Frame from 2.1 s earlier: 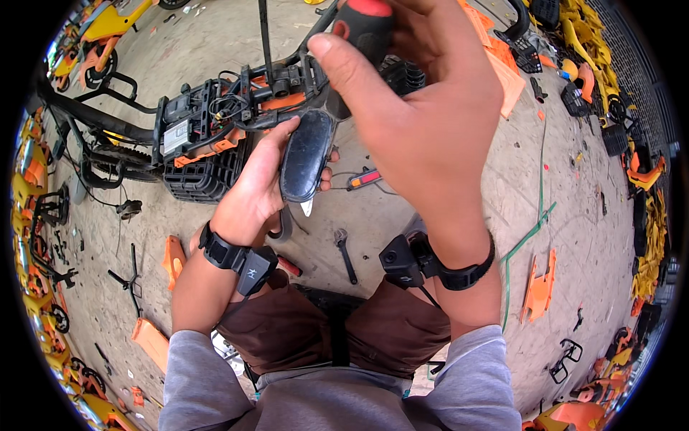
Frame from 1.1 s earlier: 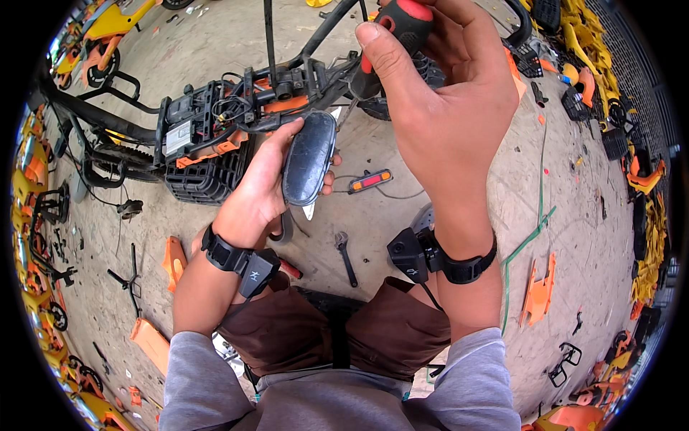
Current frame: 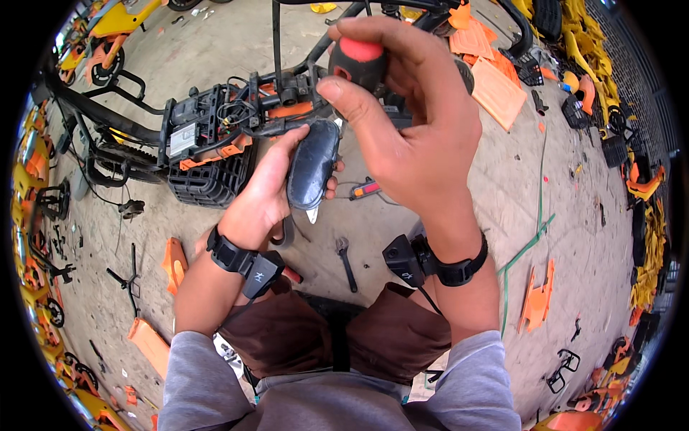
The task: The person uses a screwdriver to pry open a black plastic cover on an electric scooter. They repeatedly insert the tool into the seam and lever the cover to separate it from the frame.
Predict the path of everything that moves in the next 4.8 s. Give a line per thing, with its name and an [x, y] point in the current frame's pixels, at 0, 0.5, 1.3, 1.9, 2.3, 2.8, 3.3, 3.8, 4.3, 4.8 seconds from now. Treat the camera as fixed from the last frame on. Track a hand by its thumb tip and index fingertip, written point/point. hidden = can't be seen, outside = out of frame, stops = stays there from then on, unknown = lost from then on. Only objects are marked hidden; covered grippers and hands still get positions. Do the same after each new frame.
red and black screwdriver: [354, 73] [352, 80] [351, 81] [366, 84] [360, 81] [366, 77] [365, 78] [357, 81] [361, 81] [362, 75]
right hand: [333, 89]/[353, 32] [332, 95]/[358, 42] [334, 91]/[360, 45] [372, 67]/[380, 27] [360, 69]/[373, 27] [358, 71]/[382, 34] [360, 71]/[390, 28] [361, 76]/[381, 34] [355, 80]/[383, 33] [373, 79]/[394, 35]

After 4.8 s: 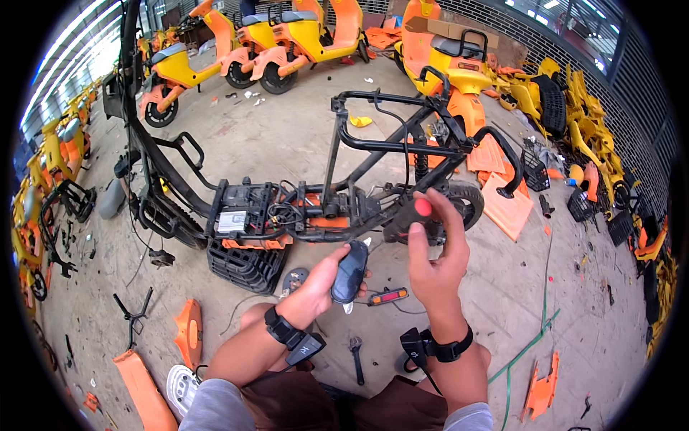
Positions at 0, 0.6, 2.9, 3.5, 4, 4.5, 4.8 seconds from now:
right hand: [408, 226]/[424, 198] [412, 219]/[430, 194] [425, 218]/[445, 197] [424, 217]/[443, 194] [427, 219]/[445, 193] [422, 221]/[446, 192] [420, 220]/[444, 194]

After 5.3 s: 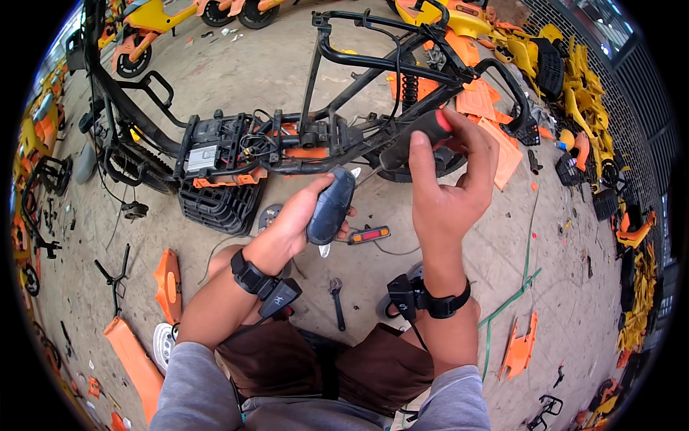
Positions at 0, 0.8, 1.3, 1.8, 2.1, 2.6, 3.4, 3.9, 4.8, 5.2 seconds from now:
black oval plastic cover with metal tabs: [332, 206] [331, 206] [332, 206] [331, 205] [332, 206] [334, 205] [344, 209] [342, 210] [347, 204] [339, 196]
red and black screwdriver: [398, 150] [401, 148] [407, 143] [404, 145] [421, 145] [455, 176] [393, 198] [388, 207] [399, 224] [364, 286]
left hand: [329, 175]/[347, 190] [331, 174]/[349, 190] [330, 174]/[349, 189] [329, 173]/[348, 192] [330, 173]/[349, 191] [333, 173]/[355, 189] [347, 177]/[366, 196] [346, 177]/[361, 199] [352, 176]/[360, 192] [356, 200]/[351, 186]
right hand: [420, 142]/[448, 114] [418, 144]/[447, 112] [422, 142]/[449, 106] [423, 147]/[451, 102] [417, 140]/[468, 99] [441, 156]/[474, 125] [379, 193]/[385, 188] [376, 199]/[381, 189] [387, 196]/[389, 197] [362, 261]/[363, 266]

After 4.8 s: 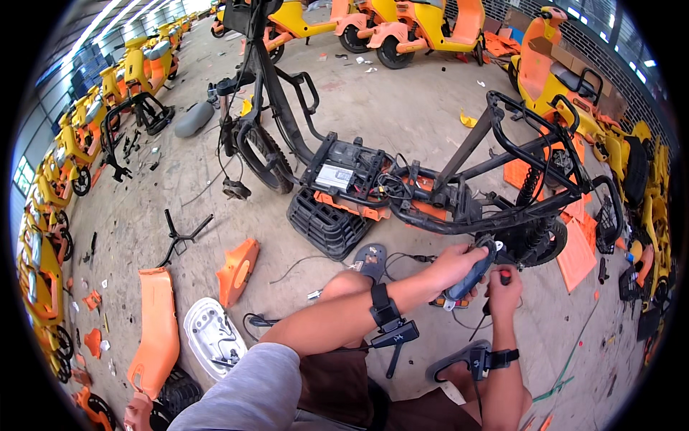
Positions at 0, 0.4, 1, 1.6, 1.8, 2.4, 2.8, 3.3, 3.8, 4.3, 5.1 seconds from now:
black oval plastic cover with metal tabs: [470, 270] [469, 261] [472, 252] [474, 264] [471, 263] [463, 266] [466, 255] [468, 258] [473, 255] [467, 250] [460, 264]
red and black screwdriver: [493, 300] [428, 345] [410, 354] [459, 297] [481, 286] [490, 288] [476, 310] [416, 357] [456, 319] [530, 305] [524, 301]
left hand: [485, 249]/[482, 263] [483, 270]/[478, 256] [486, 265]/[480, 253] [486, 253]/[484, 259] [481, 247]/[481, 256] [473, 250]/[474, 261] [474, 239]/[477, 252] [465, 226]/[482, 248] [468, 224]/[485, 245] [462, 218]/[483, 239] [460, 236]/[476, 255]
right hand: [492, 273]/[493, 274] [435, 322]/[434, 327] [416, 334]/[415, 338] [470, 274]/[467, 274] [488, 255]/[485, 256] [480, 278]/[483, 270] [473, 274]/[471, 277] [423, 335]/[421, 339] [461, 295]/[457, 300] [580, 287]/[567, 289] [575, 289]/[560, 291]

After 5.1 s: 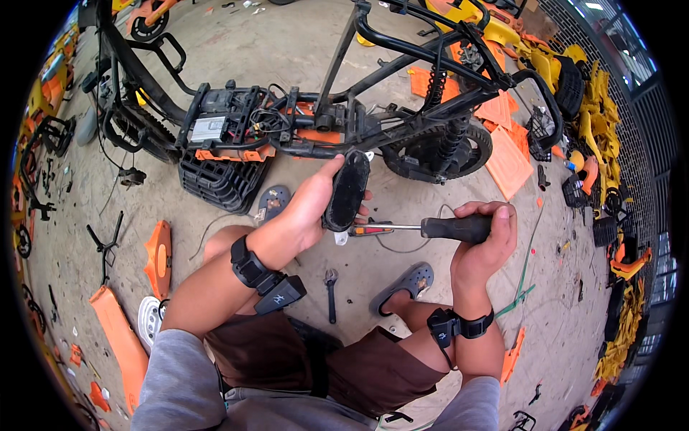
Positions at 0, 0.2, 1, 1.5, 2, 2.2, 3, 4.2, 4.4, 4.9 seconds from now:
red and black screwdriver: [436, 227] [436, 227] [429, 216] [425, 214] [424, 213] [424, 212] [422, 214] [421, 210] stops
right hand: [507, 207]/[485, 209] [508, 208]/[485, 209] [469, 206]/[488, 182] [466, 207]/[491, 175] [451, 213]/[488, 177] [451, 211]/[489, 178] [449, 220]/[494, 182] [452, 222]/[493, 193] stops

